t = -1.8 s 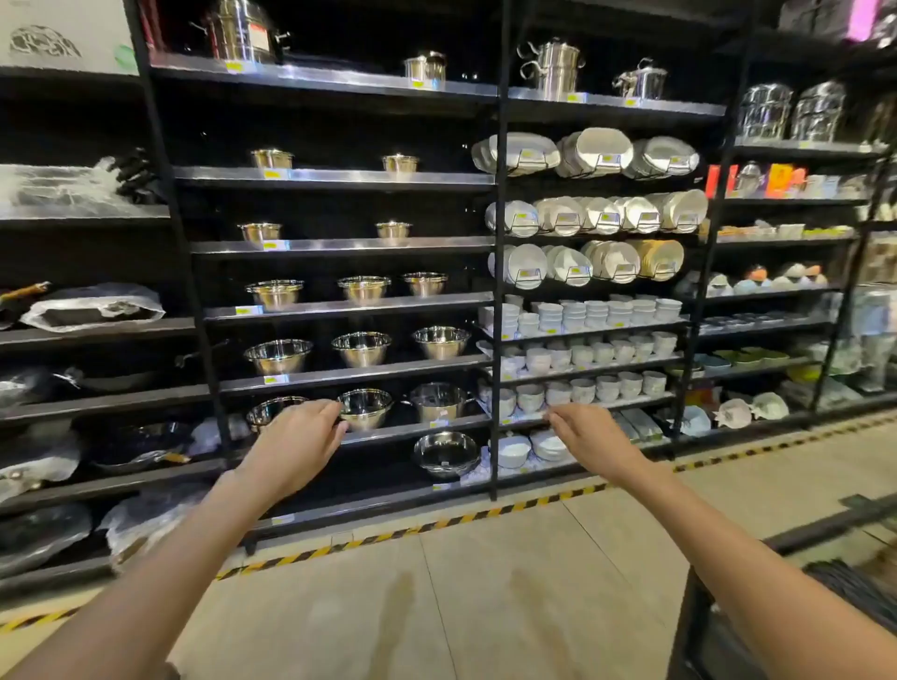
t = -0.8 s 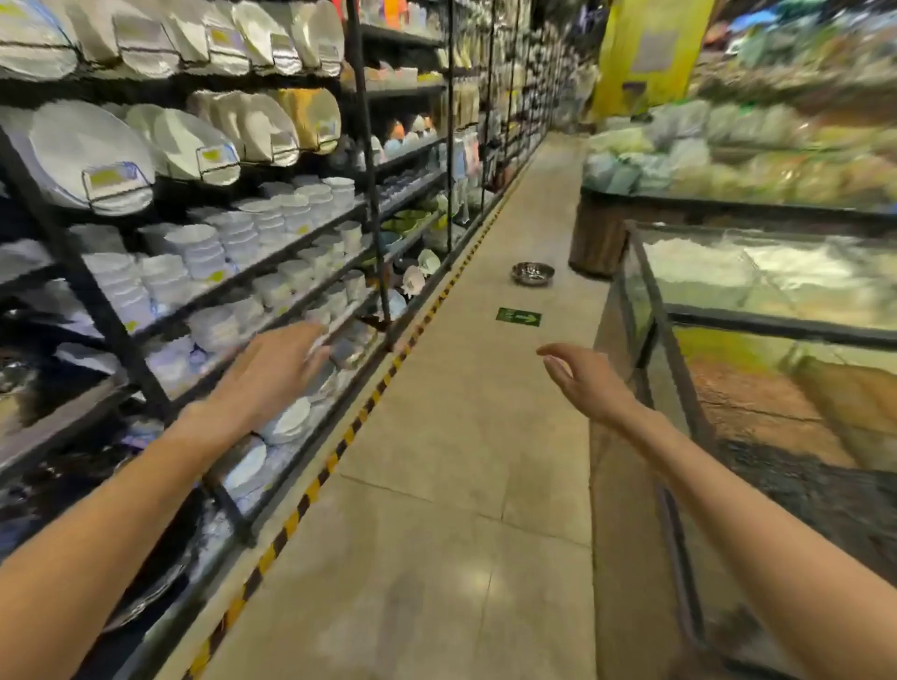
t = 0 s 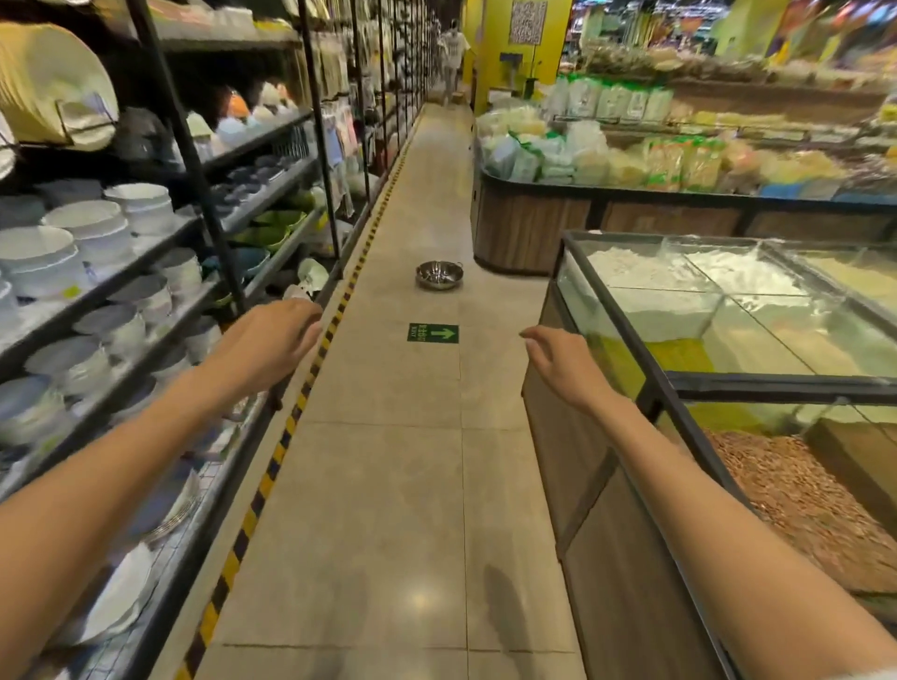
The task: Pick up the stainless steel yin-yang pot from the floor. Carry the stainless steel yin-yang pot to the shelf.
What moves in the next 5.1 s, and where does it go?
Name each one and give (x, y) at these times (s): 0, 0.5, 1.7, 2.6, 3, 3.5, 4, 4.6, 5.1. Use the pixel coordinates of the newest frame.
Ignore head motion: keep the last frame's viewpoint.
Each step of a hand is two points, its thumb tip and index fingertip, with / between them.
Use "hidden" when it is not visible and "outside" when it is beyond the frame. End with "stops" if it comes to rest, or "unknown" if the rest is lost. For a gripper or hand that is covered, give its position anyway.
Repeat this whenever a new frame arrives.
stainless steel yin-yang pot: (439, 275) (439, 275) (439, 275) (439, 275) (439, 275) (438, 275) (437, 241) (434, 164) (412, 149)
left hand: (322, 321)/(320, 315) (368, 201)/(367, 198) (406, 156)/(403, 157) (417, 194)/(415, 194) (419, 261)/(416, 257) (420, 270)/(420, 266) (424, 231)/(419, 233) (411, 160)/(410, 155) (391, 151)/(385, 145)
right hand: (528, 342)/(522, 335) (496, 221)/(495, 224) (474, 165)/(475, 168) (466, 202)/(466, 206) (458, 263)/(460, 261) (457, 273)/(459, 269) (457, 241)/(458, 237) (456, 161)/(457, 156) (429, 136)/(429, 136)

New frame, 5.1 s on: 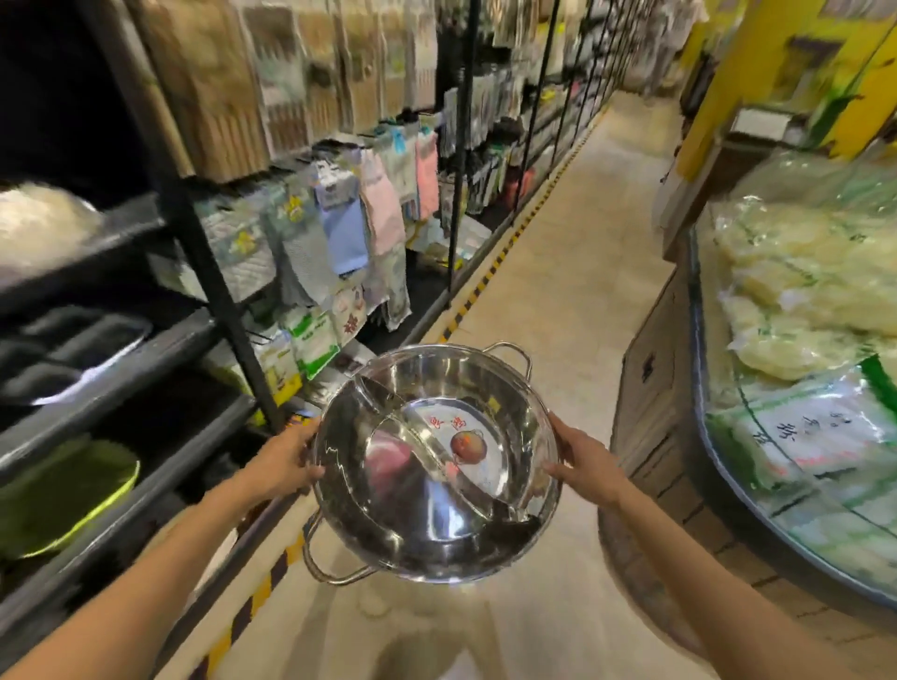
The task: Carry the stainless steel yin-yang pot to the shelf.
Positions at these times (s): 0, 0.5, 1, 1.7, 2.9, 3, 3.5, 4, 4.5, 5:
stainless steel yin-yang pot: (435, 463) outside hidden hidden hidden hidden hidden hidden hidden hidden
left hand: (336, 469)/(338, 414) outside unknown
right hand: (522, 453)/(535, 402) (230, 553)/(176, 496) unknown

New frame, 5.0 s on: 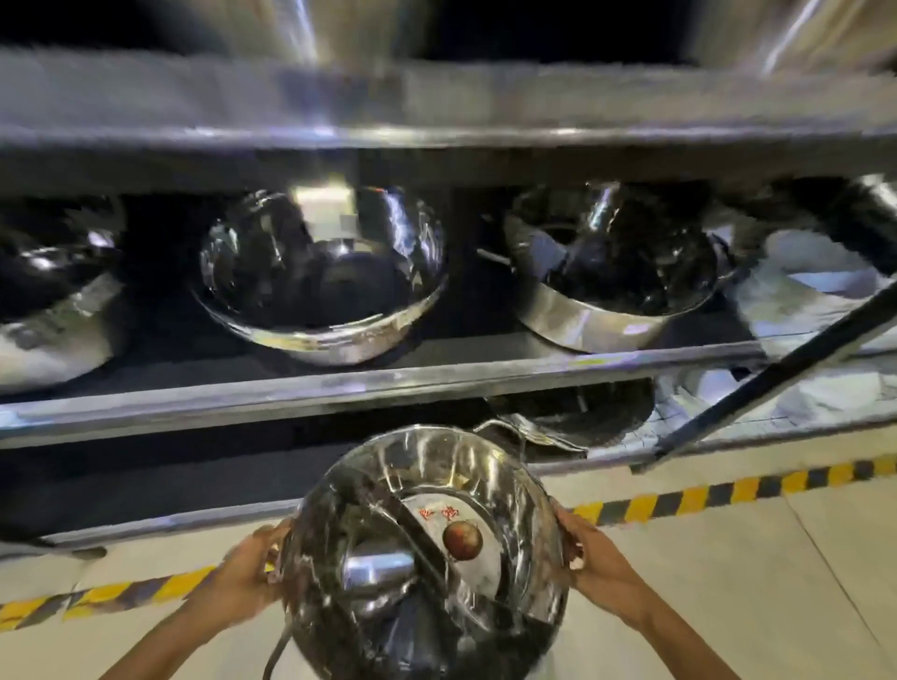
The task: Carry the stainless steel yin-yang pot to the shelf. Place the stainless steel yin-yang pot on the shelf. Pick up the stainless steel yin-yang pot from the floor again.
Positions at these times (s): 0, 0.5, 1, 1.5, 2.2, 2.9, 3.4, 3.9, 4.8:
stainless steel yin-yang pot: (426, 558) (406, 478) (390, 439) (377, 411) (374, 410) (368, 418) stops
left hand: (312, 560)/(318, 533) (327, 488)/(315, 438) (320, 446)/(307, 407) (311, 422)/(312, 392) (308, 416)/(296, 382) (288, 412)/(271, 394) outside unknown
right hand: (548, 544)/(532, 514) (481, 476)/(497, 426) (464, 434)/(467, 409) (447, 400)/(453, 370) (441, 404)/(453, 373) (444, 403)/(455, 379) (164, 503)/(168, 500) unknown

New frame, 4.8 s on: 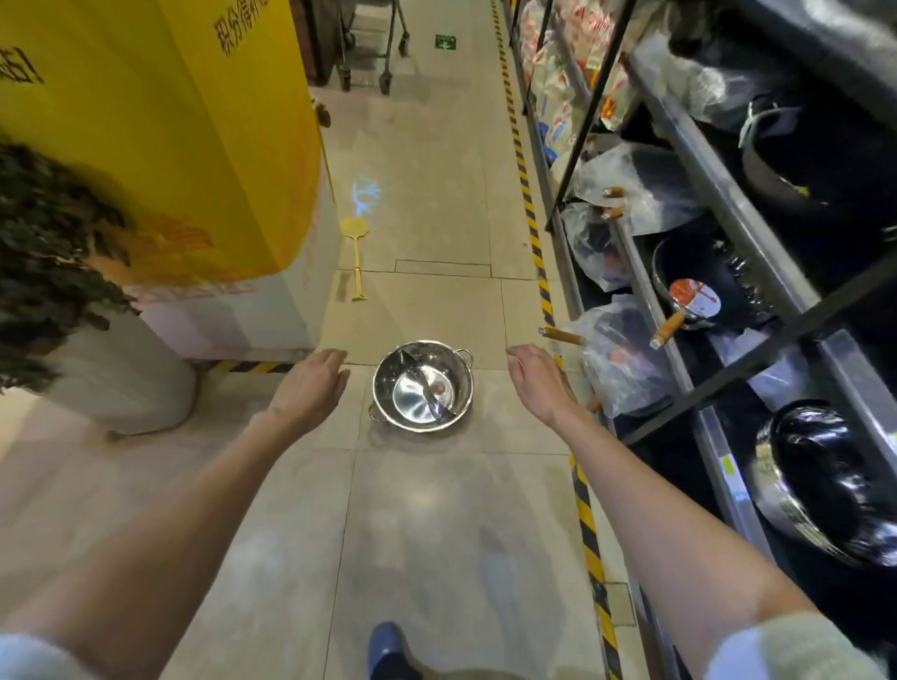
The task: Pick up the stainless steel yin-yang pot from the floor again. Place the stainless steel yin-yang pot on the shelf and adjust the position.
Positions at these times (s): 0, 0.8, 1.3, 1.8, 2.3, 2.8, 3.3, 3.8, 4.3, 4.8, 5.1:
larger stainless steel yin-yang pot: (422, 386) (422, 386) (421, 394) (421, 397) (429, 376) (514, 342) (589, 477) (589, 521) (607, 555) (630, 543) (670, 538)
left hand: (344, 372)/(340, 354) (380, 349)/(376, 337) (382, 384)/(381, 373) (382, 388)/(379, 370) (387, 351)/(390, 336) (481, 253)/(482, 251) (588, 339)/(600, 347) (617, 397)/(635, 400) (624, 451)/(642, 450) (644, 475)/(643, 471) (666, 478)/(669, 478)
right hand: (513, 359)/(510, 352) (476, 358)/(479, 350) (460, 389)/(463, 377) (463, 391)/(468, 378) (484, 371)/(492, 354) (598, 357)/(619, 341) (675, 577)/(713, 575) (668, 654)/(692, 650) (676, 679)/(692, 660) (684, 628)/(697, 632) (705, 620)/(710, 618)

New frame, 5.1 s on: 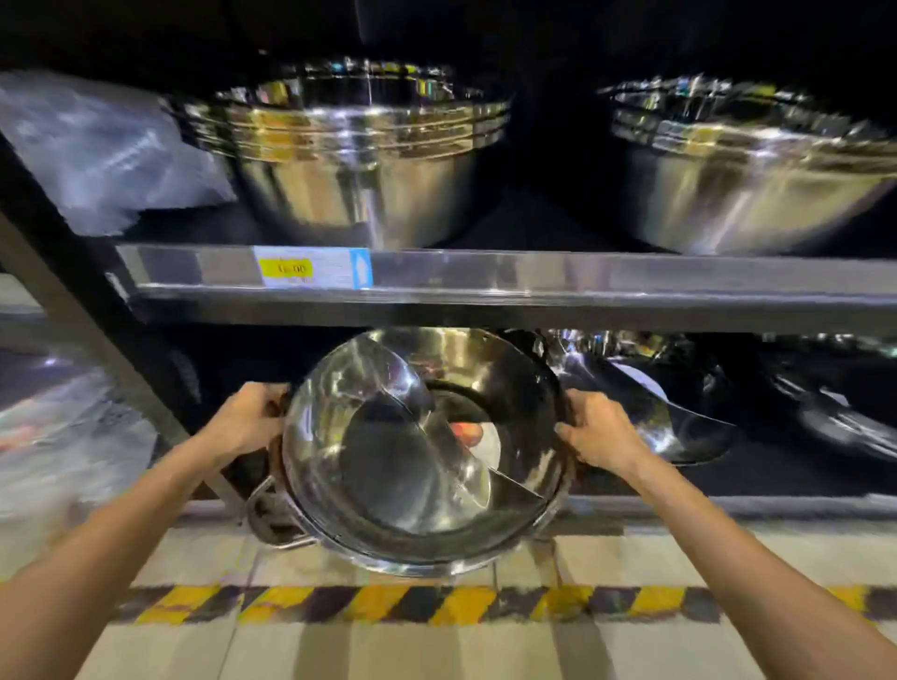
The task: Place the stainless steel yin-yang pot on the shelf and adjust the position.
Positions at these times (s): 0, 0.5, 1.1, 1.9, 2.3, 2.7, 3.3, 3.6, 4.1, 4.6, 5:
larger stainless steel yin-yang pot: (423, 449) (403, 410) (397, 392) (398, 388) (397, 387) (393, 389) (389, 394) stops
left hand: (306, 421)/(309, 415) (304, 377)/(297, 364) (315, 363)/(305, 357) (311, 388)/(290, 353) (304, 390)/(290, 364) (335, 450)/(323, 419) (313, 443)/(291, 425) (298, 416)/(275, 389) (296, 412)/(273, 386) (295, 411)/(272, 385) (390, 398)/(382, 379)
right hand: (563, 430)/(557, 422) (514, 400)/(515, 377) (495, 378)/(495, 359) (490, 382)/(503, 348) (494, 388)/(503, 351) (497, 394)/(501, 371) (479, 428)/(501, 401) (486, 423)/(483, 414) (481, 417)/(483, 385) (481, 419)/(487, 384) (588, 405)/(588, 384)

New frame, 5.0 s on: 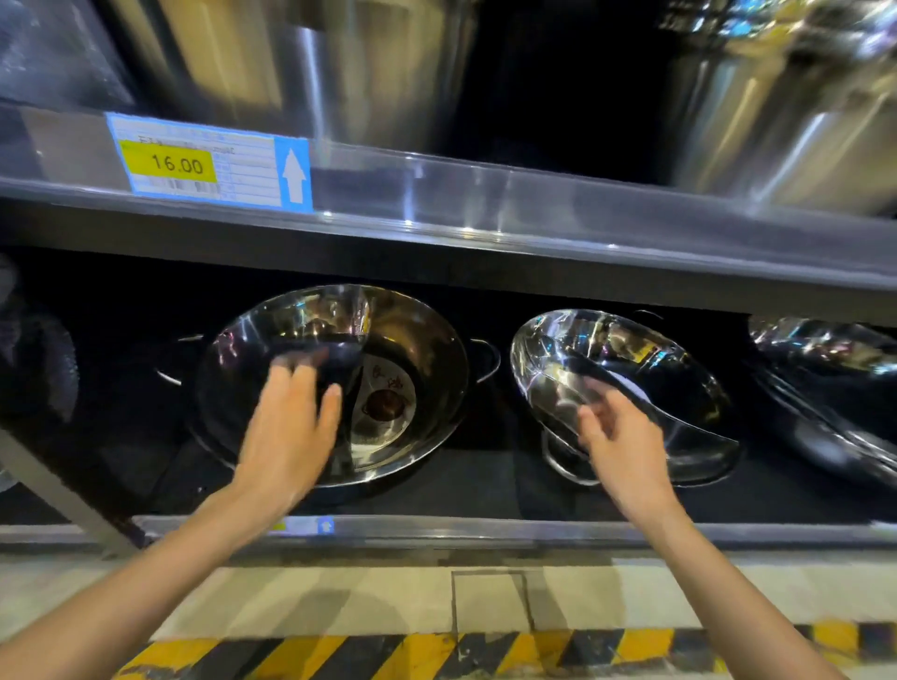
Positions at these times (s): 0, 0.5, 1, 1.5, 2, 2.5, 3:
left hand: (333, 387)/(325, 361) (588, 475)/(530, 431) (529, 405)/(511, 369) (518, 390)/(502, 357) (591, 441)/(562, 409) (579, 431)/(568, 428) (571, 424)/(560, 423)
right hand: (585, 407)/(584, 383) (715, 477)/(719, 458) (705, 486)/(706, 481) (708, 477)/(739, 467) (737, 460)/(746, 438) (723, 453)/(733, 434) (740, 464)/(742, 446)

